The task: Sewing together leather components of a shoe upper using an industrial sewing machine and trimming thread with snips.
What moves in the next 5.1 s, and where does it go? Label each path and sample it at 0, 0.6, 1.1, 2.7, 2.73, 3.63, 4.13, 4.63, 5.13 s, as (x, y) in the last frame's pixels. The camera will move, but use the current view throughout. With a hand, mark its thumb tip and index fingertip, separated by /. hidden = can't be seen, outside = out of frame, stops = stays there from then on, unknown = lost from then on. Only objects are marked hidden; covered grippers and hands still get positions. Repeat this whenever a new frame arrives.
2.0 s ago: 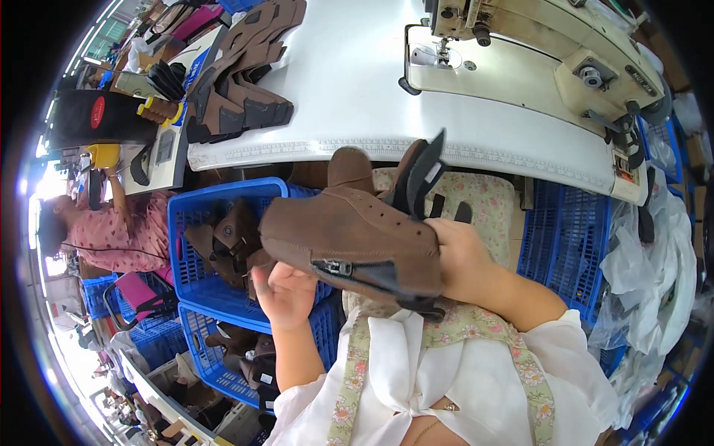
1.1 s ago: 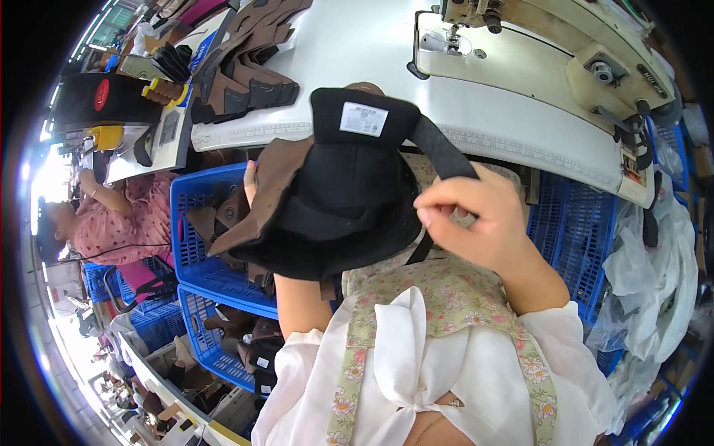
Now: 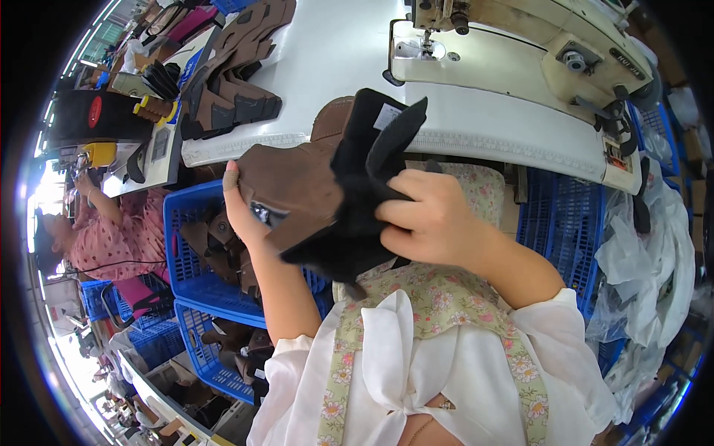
brown leather shoe upper: (324, 195) (343, 197) (420, 112) (412, 126) (413, 126) (416, 131) (398, 144) (403, 120) (396, 131)
curved black strip: (396, 139) (525, 73) (510, 118) (548, 135) (548, 133) (495, 115) (524, 111) (473, 103) (440, 117)
left hand: (234, 164)/(257, 153) (249, 121)/(285, 125) (404, 17)/(406, 47) (397, 102)/(384, 91) (395, 102)/(383, 91) (413, 132)/(410, 73) (396, 141)/(413, 92) (384, 103)/(406, 73) (389, 112)/(414, 83)
right hand: (393, 223)/(399, 218) (532, 150)/(525, 117) (503, 160)/(495, 134) (541, 169)/(544, 139) (536, 167)/(542, 137) (476, 142)/(488, 111) (511, 132)/(512, 108) (459, 126)/(467, 109) (432, 121)/(434, 108)

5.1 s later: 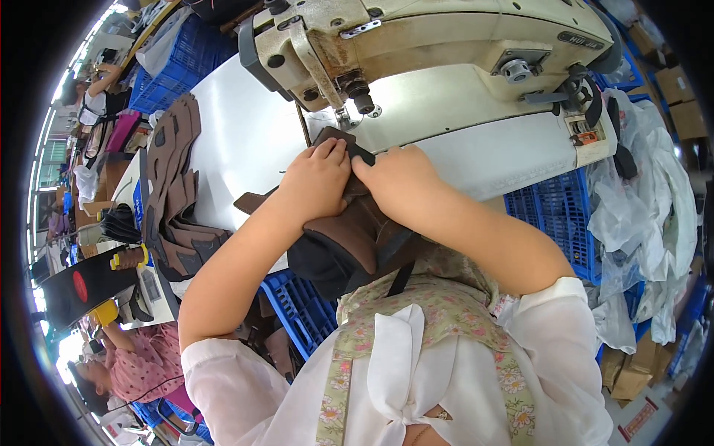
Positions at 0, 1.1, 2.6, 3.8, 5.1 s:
brown leather shoe upper: (348, 217) (361, 220) (366, 206) (368, 190) (363, 191)
curved black strip: (385, 184) (417, 207) (435, 193) (436, 173) (434, 179)
left hand: (334, 197)/(345, 153) (345, 194)/(341, 146) (353, 177)/(351, 132) (342, 164)/(354, 118) (343, 167)/(350, 126)
right hand: (378, 195)/(376, 174) (380, 166)/(370, 150) (381, 149)/(377, 141) (381, 134)/(372, 123) (377, 135)/(369, 125)

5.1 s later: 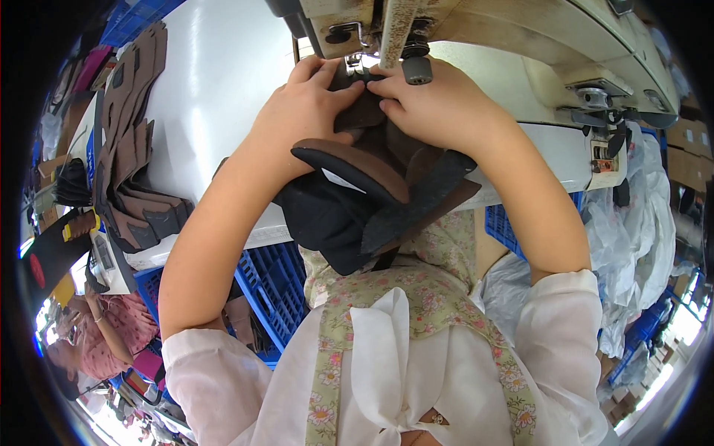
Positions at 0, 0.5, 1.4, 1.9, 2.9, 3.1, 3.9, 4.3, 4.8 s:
brown leather shoe upper: (359, 167) (357, 169) (360, 172) (360, 166) (349, 153) (347, 150) (342, 145) (337, 145) (348, 135)
curved black strip: (448, 169) (434, 180) (431, 187) (438, 185) (422, 180) (419, 179) (410, 172) (405, 169) (397, 157)
left hand: (338, 132)/(357, 83) (333, 133)/(356, 83) (327, 136)/(357, 100) (331, 136)/(356, 102) (319, 116)/(341, 84) (316, 114)/(336, 81) (331, 99)/(325, 77) (304, 77)/(319, 110) (341, 148)/(340, 122)
right hand: (390, 101)/(380, 86) (385, 105)/(373, 91) (384, 113)/(381, 101) (389, 111)/(390, 105) (382, 100)/(385, 98) (381, 99)/(384, 96) (374, 111)/(389, 102) (371, 117)/(387, 104) (362, 113)/(380, 98)

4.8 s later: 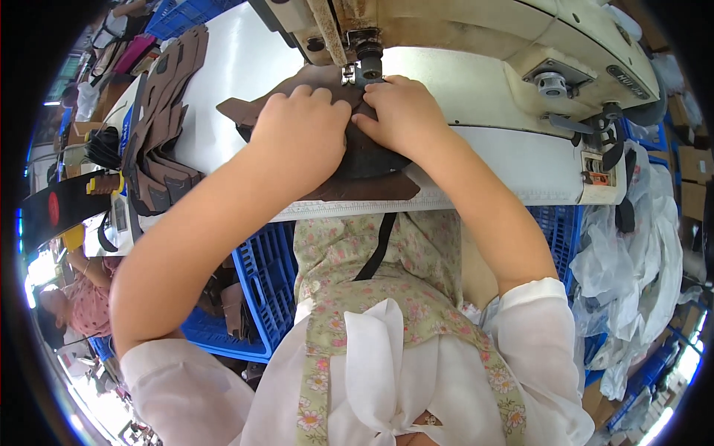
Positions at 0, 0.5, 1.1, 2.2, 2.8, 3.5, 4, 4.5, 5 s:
brown leather shoe upper: (340, 134) (332, 129) (331, 134) (311, 131) (303, 125) (295, 110) (285, 101) (284, 105) (281, 107)
curved black strip: (385, 159) (392, 156) (387, 160) (347, 151) (337, 150) (365, 120) (380, 104) (378, 114) (374, 121)
left hand: (329, 140)/(332, 119) (339, 135)/(339, 108) (337, 124)/(338, 109) (313, 101)/(322, 97) (300, 100)/(313, 95) (336, 118)/(344, 102) (360, 147)/(358, 107) (357, 125)/(355, 107) (352, 130)/(355, 120)
right hand: (356, 118)/(374, 107) (370, 120)/(374, 97) (371, 117)/(373, 98) (353, 115)/(363, 96) (346, 118)/(359, 97) (384, 137)/(366, 111) (387, 105)/(375, 97) (385, 116)/(369, 97) (387, 120)/(369, 103)

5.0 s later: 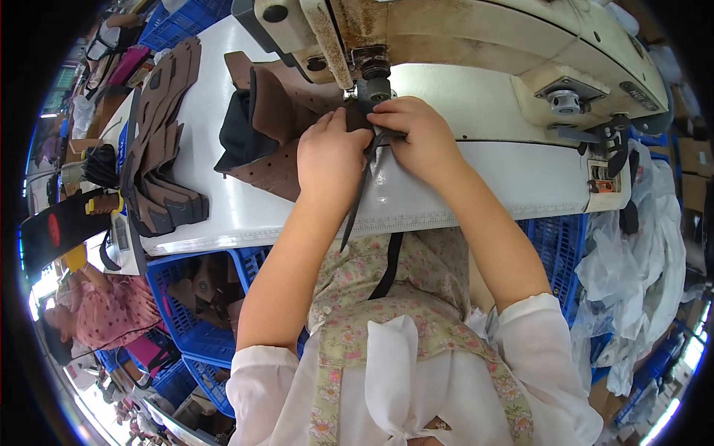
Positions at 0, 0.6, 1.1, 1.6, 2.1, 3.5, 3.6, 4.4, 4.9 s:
brown leather shoe upper: (281, 125) (279, 121) (275, 123) (274, 114) (272, 109) (274, 107) (272, 104) (272, 99) (270, 94)
curved black strip: (379, 136) (378, 148) (375, 151) (373, 148) (368, 139) (358, 152) (353, 149) (350, 145) (351, 139)
left hand: (356, 146)/(359, 136) (351, 147)/(358, 134) (358, 145)/(362, 132) (355, 144)/(359, 130) (353, 131)/(358, 122) (340, 128)/(344, 121) (338, 124)/(343, 119) (327, 123)/(344, 113) (329, 122)/(341, 113)
right hand: (392, 135)/(373, 118) (384, 158)/(371, 131) (386, 159)/(372, 131) (384, 154)/(371, 130) (384, 144)/(366, 122) (373, 156)/(365, 125) (371, 153)/(362, 123) (369, 148)/(363, 121) (368, 146)/(364, 127)

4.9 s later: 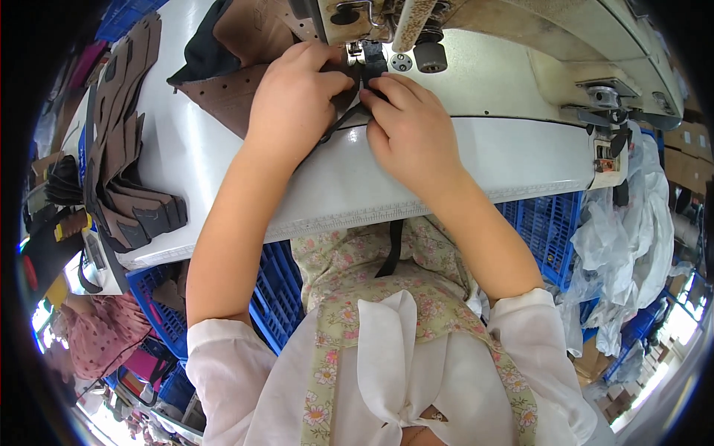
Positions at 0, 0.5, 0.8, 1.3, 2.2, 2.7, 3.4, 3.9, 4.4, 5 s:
brown leather shoe upper: (251, 61) (252, 46) (253, 39) (246, 36) (247, 29) (242, 33) (239, 46) (236, 63) (232, 62) (238, 60)
curved black strip: (355, 111) (349, 108) (345, 109) (334, 98) (337, 97) (336, 96) (341, 91) (348, 98) (344, 105) (337, 111)
left hand: (327, 91)/(342, 80) (312, 84)/(331, 76) (301, 82)/(332, 71) (298, 77)/(332, 67) unknown
right hand: (375, 120)/(370, 97) (372, 117)/(369, 92) (372, 124)/(366, 101) (368, 115)/(364, 91) (365, 124)/(365, 92) (363, 122)/(363, 91) (371, 113)/(371, 86) (375, 107)/(370, 89) (354, 113)/(359, 96) (352, 119)/(356, 89)

